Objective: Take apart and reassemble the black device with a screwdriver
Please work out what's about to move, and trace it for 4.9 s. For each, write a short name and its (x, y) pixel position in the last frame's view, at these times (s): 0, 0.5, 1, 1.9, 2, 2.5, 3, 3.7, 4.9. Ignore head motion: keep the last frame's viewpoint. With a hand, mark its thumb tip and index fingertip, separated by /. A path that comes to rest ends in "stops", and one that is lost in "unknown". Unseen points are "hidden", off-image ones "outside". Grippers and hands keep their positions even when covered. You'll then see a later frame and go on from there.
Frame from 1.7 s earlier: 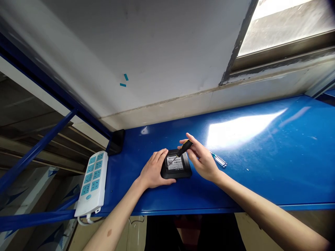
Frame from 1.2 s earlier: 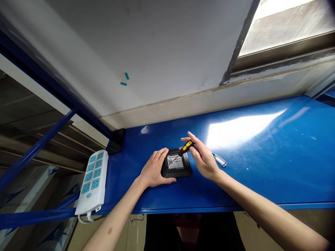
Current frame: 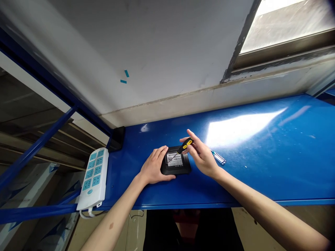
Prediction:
black and yellow screwdriver: (182, 149) (195, 138) (199, 148) (193, 155) stops
right hand: (188, 145)/(186, 130) (198, 134)/(203, 133) (198, 151)/(204, 152) (222, 158)/(225, 154) (220, 158)/(226, 153) (215, 157)/(222, 157) (214, 157)/(222, 157) (198, 164)/(203, 161) (197, 164)/(199, 157)

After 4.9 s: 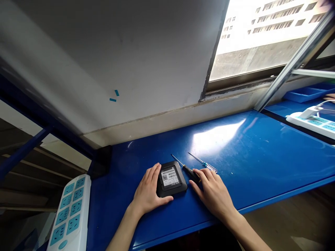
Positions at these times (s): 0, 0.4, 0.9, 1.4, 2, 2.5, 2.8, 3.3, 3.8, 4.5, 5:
black and yellow screwdriver: (187, 169) (198, 157) (193, 158) (191, 156) (189, 149) (187, 141) stops
left hand: (170, 198)/(162, 165) (172, 199)/(161, 165) (172, 199)/(161, 166) (171, 199)/(162, 165) (169, 195)/(162, 163) (170, 186)/(166, 154) stops
right hand: (192, 179)/(193, 170) (201, 162)/(200, 160) (197, 153)/(196, 150) (194, 152)/(193, 147) (196, 142)/(194, 137) (193, 133)/(191, 129) (192, 135)/(193, 131) (193, 136)/(194, 129) (189, 136)/(191, 129) stops

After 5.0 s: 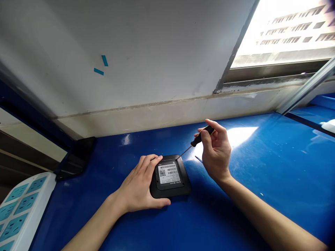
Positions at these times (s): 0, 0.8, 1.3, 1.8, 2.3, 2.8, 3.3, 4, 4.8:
black and yellow screwdriver: (196, 142) (196, 142) (196, 143) (196, 142) (196, 143) (202, 146) (195, 152) stops
right hand: (203, 131)/(206, 121) (206, 131)/(207, 123) (205, 130)/(206, 123) (209, 131)/(206, 122) (212, 131)/(207, 125) (212, 131)/(213, 121) (201, 137)/(204, 130) (197, 140)/(202, 132) (200, 134)/(199, 128)

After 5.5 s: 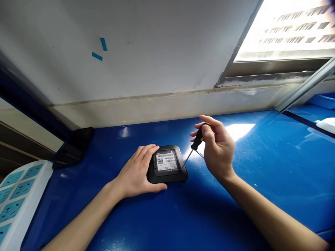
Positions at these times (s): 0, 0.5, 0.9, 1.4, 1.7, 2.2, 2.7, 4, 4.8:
black and yellow screwdriver: (196, 144) (196, 144) (196, 144) (196, 144) (195, 145) (195, 144) (195, 144) (194, 143) (178, 146)
left hand: (165, 186)/(162, 148) (165, 186)/(162, 148) (165, 186)/(161, 148) (165, 186)/(161, 149) (165, 186)/(161, 149) (165, 187)/(161, 149) (165, 187)/(161, 149) (165, 186)/(162, 148) (173, 196)/(165, 149)
right hand: (204, 125)/(200, 119) (200, 126)/(200, 121) (209, 126)/(201, 120) (209, 124)/(202, 120) (203, 123)/(199, 122) (204, 123)/(199, 120) (204, 123)/(199, 120) (196, 125)/(196, 119) (186, 134)/(188, 128)

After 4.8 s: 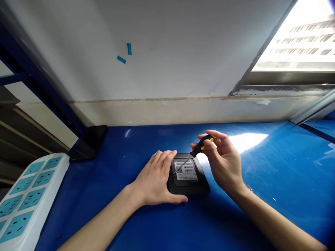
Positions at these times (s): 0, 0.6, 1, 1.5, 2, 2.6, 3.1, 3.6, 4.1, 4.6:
right hand: (205, 139)/(206, 133) (207, 142)/(207, 132) (212, 140)/(207, 133) (214, 140)/(207, 133) (216, 141)/(207, 132) (213, 139)/(205, 130) (214, 138)/(204, 131) (214, 139)/(205, 132) (213, 138)/(206, 131) (209, 139)/(205, 130)

